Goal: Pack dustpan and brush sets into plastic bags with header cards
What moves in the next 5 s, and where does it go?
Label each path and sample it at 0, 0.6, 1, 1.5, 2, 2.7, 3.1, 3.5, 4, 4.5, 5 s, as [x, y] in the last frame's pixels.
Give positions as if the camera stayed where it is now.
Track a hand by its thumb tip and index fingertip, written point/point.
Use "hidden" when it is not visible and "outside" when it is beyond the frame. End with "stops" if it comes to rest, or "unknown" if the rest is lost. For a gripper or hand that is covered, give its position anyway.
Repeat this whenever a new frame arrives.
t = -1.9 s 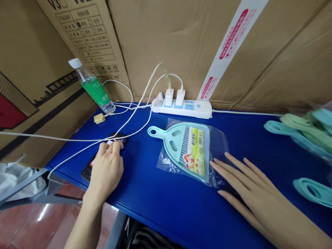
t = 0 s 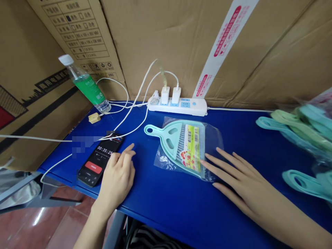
light blue dustpan: [181, 146] [183, 146] [184, 148] [185, 151] [193, 155] [195, 158] [193, 158] [153, 155] [177, 157] [205, 151] [238, 136]
light blue hand brush: [177, 140] [179, 140] [179, 145] [179, 147] [188, 150] [191, 153] [191, 154] [151, 151] [173, 153] [200, 145] [230, 132]
clear plastic bag: [189, 149] [190, 149] [196, 153] [198, 158] [201, 162] [205, 165] [204, 167] [165, 173] [182, 174] [217, 168] [176, 152]
yellow printed header card: [191, 147] [192, 148] [196, 151] [199, 156] [213, 162] [216, 168] [227, 173] [216, 140] [221, 142] stops
left hand: [129, 160]/[135, 156] [153, 137]/[162, 128] [154, 143]/[168, 135] [153, 146]/[172, 139] [157, 148]/[178, 141] [160, 150]/[180, 143] [159, 150]/[179, 143] [118, 160]/[136, 144] [137, 160]/[157, 146] [181, 178]/[204, 168] [145, 164]/[159, 158]
right hand: [214, 180]/[200, 157] [210, 170]/[195, 150] [228, 155]/[225, 134] [236, 151]/[222, 141] [220, 164]/[219, 146] [217, 164]/[206, 138] [216, 164]/[208, 136] [217, 139]/[200, 119] [206, 160]/[195, 140] [242, 157]/[227, 141] [282, 137]/[282, 124]

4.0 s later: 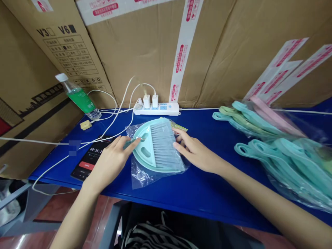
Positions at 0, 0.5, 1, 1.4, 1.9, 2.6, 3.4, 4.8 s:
light blue dustpan: [156, 146] [176, 140] [196, 127] [203, 123] [202, 124] [202, 123] [188, 133] [183, 109]
light blue hand brush: [153, 144] [172, 136] [191, 125] [196, 119] [195, 121] [195, 120] [182, 130] [203, 132]
clear plastic bag: [156, 154] [175, 144] [153, 140] [148, 140] [144, 143] [137, 133] [114, 124] [116, 129]
left hand: [124, 150]/[139, 139] [155, 157]/[170, 147] [131, 154]/[143, 150] [119, 148]/[138, 140] [118, 152]/[135, 142] [111, 144]/[126, 134] [124, 135]/[121, 137] [164, 112]/[163, 105]
right hand: [172, 142]/[167, 132] [188, 135]/[186, 129] [208, 121]/[211, 114] [213, 119]/[221, 111] [214, 117]/[221, 112] [215, 118]/[221, 111] [202, 125]/[199, 117] [200, 138]/[202, 143]

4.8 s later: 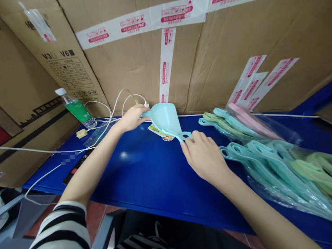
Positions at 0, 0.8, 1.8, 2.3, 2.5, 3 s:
light blue dustpan: [165, 118] [176, 118] [184, 119] stops
light blue hand brush: [186, 138] [195, 140] [193, 152] [193, 152] [193, 149] [196, 145]
yellow printed header card: [160, 133] [160, 133] [160, 133] [144, 129] [142, 129] [143, 126]
left hand: [150, 120]/[150, 113] [160, 113]/[165, 109] [166, 117]/[172, 115] [155, 137]/[154, 130] [153, 134]/[149, 129] [152, 133]/[152, 126]
right hand: [180, 142]/[185, 148] [185, 149]/[188, 148] [185, 165]/[187, 166] [184, 164]/[184, 162] [184, 160]/[184, 159] [185, 156]/[185, 154]

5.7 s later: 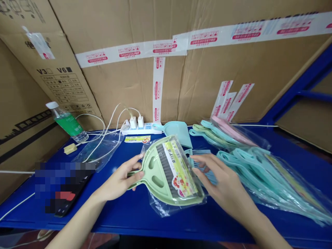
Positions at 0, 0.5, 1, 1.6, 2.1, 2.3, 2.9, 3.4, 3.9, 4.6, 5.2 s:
green dustpan: [169, 173] [164, 171] [158, 179] [154, 183] [151, 185] [136, 194] [125, 190] [160, 168] [161, 163] [172, 150] [169, 159]
green hand brush with grey bristles: [163, 171] [159, 168] [153, 177] [148, 182] [142, 183] [127, 192] [114, 188] [153, 164] [154, 156] [165, 148] [163, 157]
clear plastic bag: [175, 176] [168, 175] [165, 181] [159, 185] [154, 188] [144, 195] [132, 193] [160, 171] [162, 172] [115, 147] [109, 153]
yellow printed header card: [180, 168] [174, 169] [167, 175] [169, 183] [173, 175] [165, 147] [141, 140] [144, 139] stops
left hand: [146, 173]/[147, 154] [144, 172]/[145, 155] [134, 181]/[135, 161] [132, 185]/[135, 165] [126, 189]/[130, 168] [112, 200]/[118, 178] [101, 200]/[107, 184] [134, 174]/[130, 150] [146, 182]/[160, 173] [100, 158]/[111, 144] [146, 164]/[151, 147]
right hand: [195, 166]/[188, 160] [187, 176]/[194, 187] [192, 174]/[187, 175] [175, 175]/[180, 187] [171, 170]/[162, 152] [163, 144]/[155, 137] [140, 147]/[137, 148] [166, 162]/[168, 159] [168, 161]/[167, 156] [180, 146]/[183, 144] [177, 150]/[172, 145]

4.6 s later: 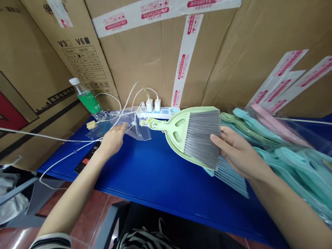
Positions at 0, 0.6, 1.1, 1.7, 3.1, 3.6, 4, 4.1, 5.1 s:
green dustpan: [192, 136] [186, 145] [186, 146] [187, 114] [201, 117] stops
green hand brush with grey bristles: [187, 133] [182, 142] [191, 142] [220, 156] [220, 148] stops
clear plastic bag: [130, 127] [120, 131] stops
light blue dustpan: [309, 173] [309, 173] [309, 173] [309, 173] outside [318, 185] [226, 169] [197, 166] [136, 165]
light blue hand brush: [305, 167] [305, 167] [305, 167] [305, 167] [329, 170] [300, 171] [214, 160] [189, 160] [131, 163]
clear plastic bag: outside outside outside outside outside [319, 196] [229, 179] [201, 174] [142, 169]
yellow printed header card: outside outside outside outside outside outside [255, 175] [221, 170] [159, 125]
left hand: [116, 135]/[126, 123] [161, 147]/[167, 131] [168, 150]/[179, 128] [167, 111]/[171, 101] [288, 161]/[294, 147] [242, 159]/[272, 158] [174, 166]/[189, 157] [152, 168]/[165, 159] [99, 183]/[109, 168]
right hand: [206, 133]/[208, 131] [199, 137]/[192, 131] [176, 168]/[184, 167] [200, 168]/[199, 166] outside outside [257, 171]/[247, 158] [227, 165]/[219, 153] [157, 118]/[152, 117]

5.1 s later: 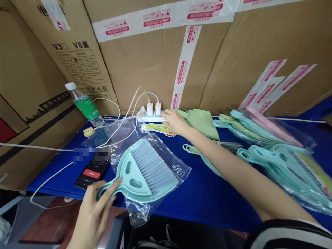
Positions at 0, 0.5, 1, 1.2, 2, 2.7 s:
light blue dustpan: [145, 172] [180, 164] [192, 158] [190, 153] [199, 148] [197, 149]
light blue hand brush: [140, 171] [175, 161] [185, 152] [184, 148] [192, 144] [191, 146]
clear plastic bag: [151, 176] [186, 169] [196, 162] [195, 162] [135, 135] [122, 129]
left hand: [108, 198]/[119, 179] [140, 170]/[155, 159] [183, 184]/[195, 177] [160, 167]/[175, 163] [129, 151]/[135, 140] [140, 141]/[134, 128]
right hand: [161, 122]/[156, 121] [192, 153]/[185, 153] [205, 148]/[191, 144] [210, 144]/[194, 141] [216, 140]/[202, 135] [215, 141]/[201, 138]

